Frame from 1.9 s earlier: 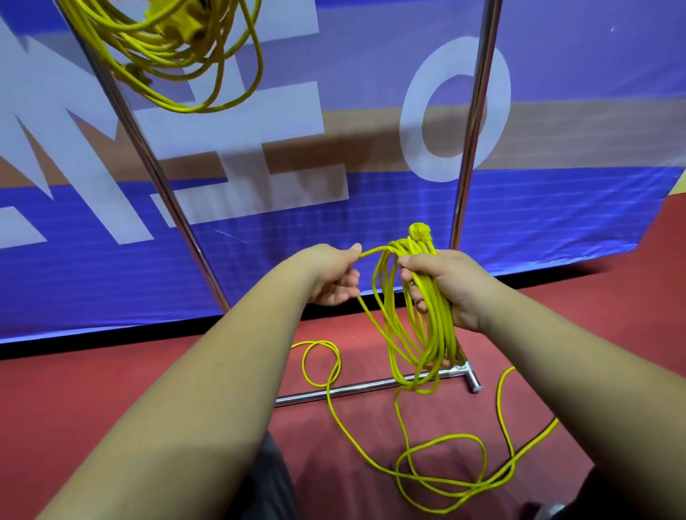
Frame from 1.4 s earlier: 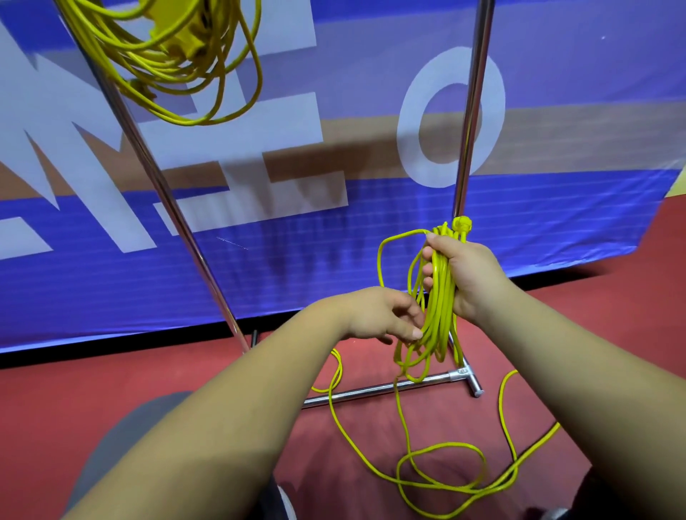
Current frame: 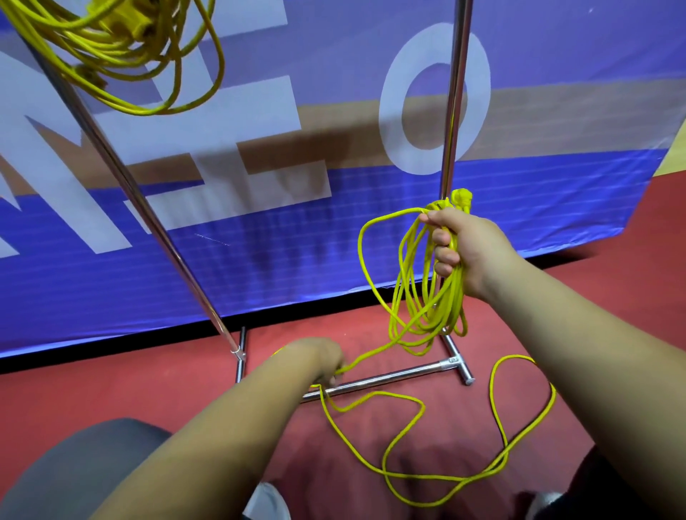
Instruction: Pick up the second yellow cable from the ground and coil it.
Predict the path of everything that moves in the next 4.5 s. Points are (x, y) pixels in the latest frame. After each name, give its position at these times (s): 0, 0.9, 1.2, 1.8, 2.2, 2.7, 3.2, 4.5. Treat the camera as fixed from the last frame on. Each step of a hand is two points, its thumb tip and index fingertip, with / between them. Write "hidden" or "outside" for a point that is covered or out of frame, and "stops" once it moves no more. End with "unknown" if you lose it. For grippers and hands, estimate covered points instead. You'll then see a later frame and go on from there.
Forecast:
yellow cable with plug: (429, 281) (432, 291) (434, 288) (377, 319) (388, 318) (402, 305) (409, 290) (420, 286)
left hand: (325, 377)/(332, 381) (292, 229)/(293, 222) (319, 235)/(343, 219) (319, 261)/(332, 263) (344, 268)/(347, 257) (344, 257)/(332, 238) (362, 300)/(363, 280) (409, 302)/(397, 328)
right hand: (427, 215)/(423, 220) (412, 237)/(426, 245) (424, 236)/(434, 241) (370, 269)/(371, 276) (374, 251)/(375, 263) (386, 246)/(385, 250) (395, 245)/(391, 236) (411, 220)/(409, 224)

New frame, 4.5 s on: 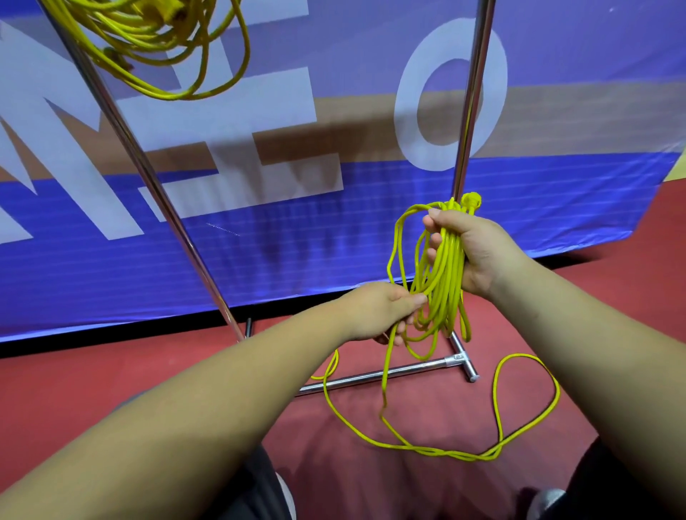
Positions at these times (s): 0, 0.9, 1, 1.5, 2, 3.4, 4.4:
yellow cable with plug: (434, 279) (440, 258) (441, 255) (437, 268) (429, 289) (399, 325) (423, 264)
left hand: (423, 295)/(410, 320) (357, 354)/(345, 357) (354, 310)/(336, 321) (344, 264)/(354, 247) (350, 254)/(352, 265) (354, 250)/(358, 252) (388, 381)/(402, 347)
right hand: (427, 213)/(425, 217) (461, 190)/(467, 194) (456, 193)/(466, 197) (422, 218)/(435, 223) (414, 248)/(419, 254) (377, 247)/(379, 274) (444, 193)/(455, 201)

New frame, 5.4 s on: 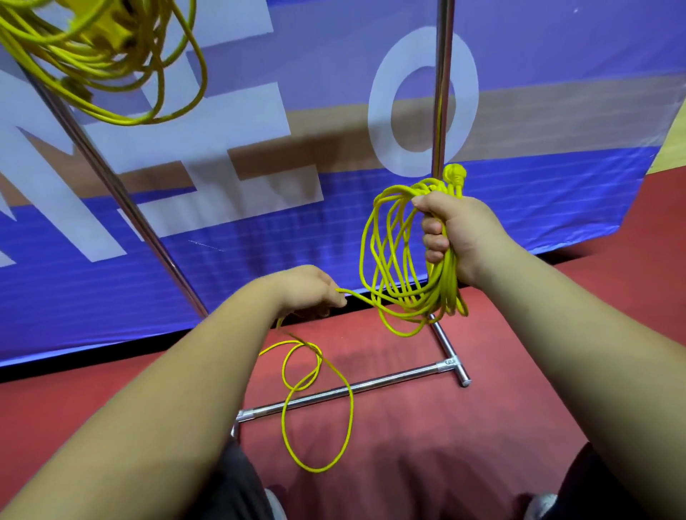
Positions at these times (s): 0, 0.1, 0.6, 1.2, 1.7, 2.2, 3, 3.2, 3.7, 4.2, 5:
yellow cable with plug: (413, 259) (415, 261) (409, 278) (426, 307) (437, 316) (436, 320) (369, 339) (373, 338) (373, 337) (372, 333) (395, 286)
left hand: (345, 301)/(335, 306) (326, 303)/(335, 295) (301, 277)/(301, 281) (310, 241)/(317, 248) (294, 248)/(308, 261) (330, 281)/(307, 283) (355, 262)/(349, 258) (350, 261)/(348, 258) (343, 275)/(340, 259) (340, 292)/(348, 271) (365, 252)/(343, 249)
right hand: (415, 202)/(428, 210) (415, 205)/(432, 214) (412, 217)/(422, 221) (418, 241)/(426, 244) (430, 243)/(437, 251) (421, 245)/(429, 257) (355, 261)/(356, 280) (350, 249)/(354, 270) (345, 271)/(352, 281) (345, 273)/(356, 284) (383, 247)/(402, 242)

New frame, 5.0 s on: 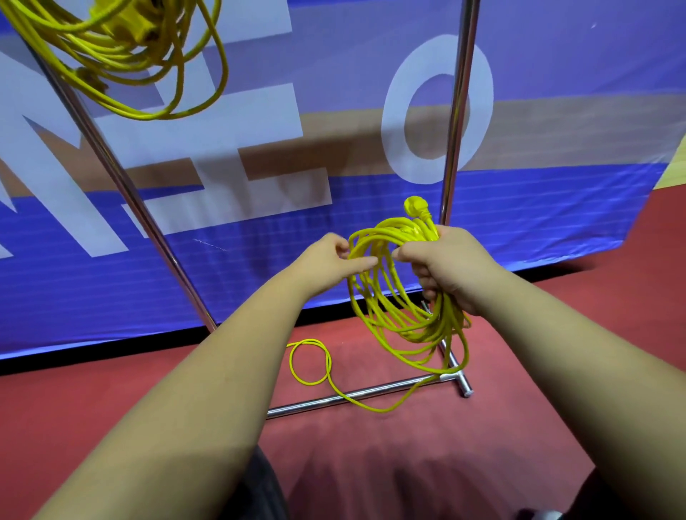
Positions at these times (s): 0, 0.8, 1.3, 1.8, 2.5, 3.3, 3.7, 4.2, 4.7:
yellow cable with plug: (407, 295) (439, 261) (459, 273) (421, 285) (404, 319) (408, 315) (435, 302) (448, 310) (451, 311)
left hand: (377, 258)/(354, 255) (370, 427)/(380, 421) (359, 336)/(352, 341) (364, 280)/(373, 282) (379, 269)/(382, 267) (361, 266)/(364, 290) (405, 355)/(404, 348) (382, 323)/(383, 304) (362, 263)/(375, 263)
right hand: (398, 255)/(418, 250) (472, 205)/(494, 213) (453, 230)/(473, 231) (411, 250)/(426, 257) (392, 268)/(400, 276) (399, 256)/(396, 256) (441, 239)/(435, 243) (447, 237)/(444, 245) (433, 250)/(437, 254)

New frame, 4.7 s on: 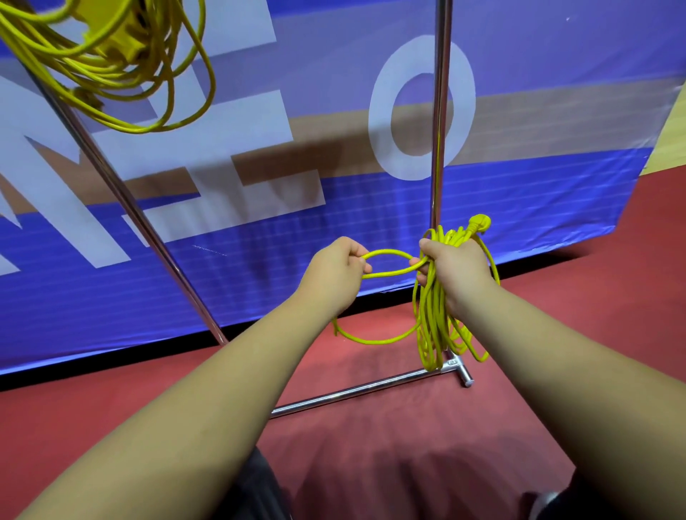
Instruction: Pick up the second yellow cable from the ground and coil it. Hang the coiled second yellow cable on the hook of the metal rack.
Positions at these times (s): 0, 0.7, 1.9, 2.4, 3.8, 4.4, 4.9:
yellow cable with plug: (442, 300) (414, 313) (400, 331) (387, 340) (387, 291) (396, 111) outside
left hand: (353, 258)/(366, 258) (303, 270)/(311, 271) (359, 289)/(365, 276) (366, 305)/(379, 222) (338, 237)/(345, 227) outside outside
right hand: (422, 243)/(426, 247) (398, 264)/(408, 277) (370, 289)/(373, 294) (389, 301)/(396, 292) (404, 245)/(395, 231) (405, 16)/(396, 6) outside

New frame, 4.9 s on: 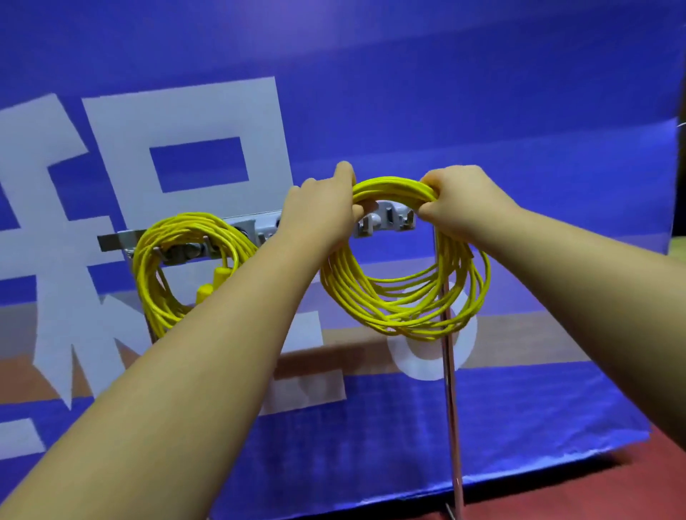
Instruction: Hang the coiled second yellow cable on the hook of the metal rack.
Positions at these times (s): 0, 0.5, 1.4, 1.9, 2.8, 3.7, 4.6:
left hand: (354, 200)/(342, 185) (382, 218)/(353, 212) (365, 188)/(362, 174) (360, 211)/(355, 168) (361, 208)/(354, 196) (345, 191)/(340, 196) (340, 220)/(339, 207)
right hand: (425, 206)/(425, 206) (416, 232)/(433, 217) (413, 182)/(412, 189) (417, 211)/(416, 185) (433, 218)/(433, 193) (448, 199)/(444, 217) (444, 219)/(443, 222)

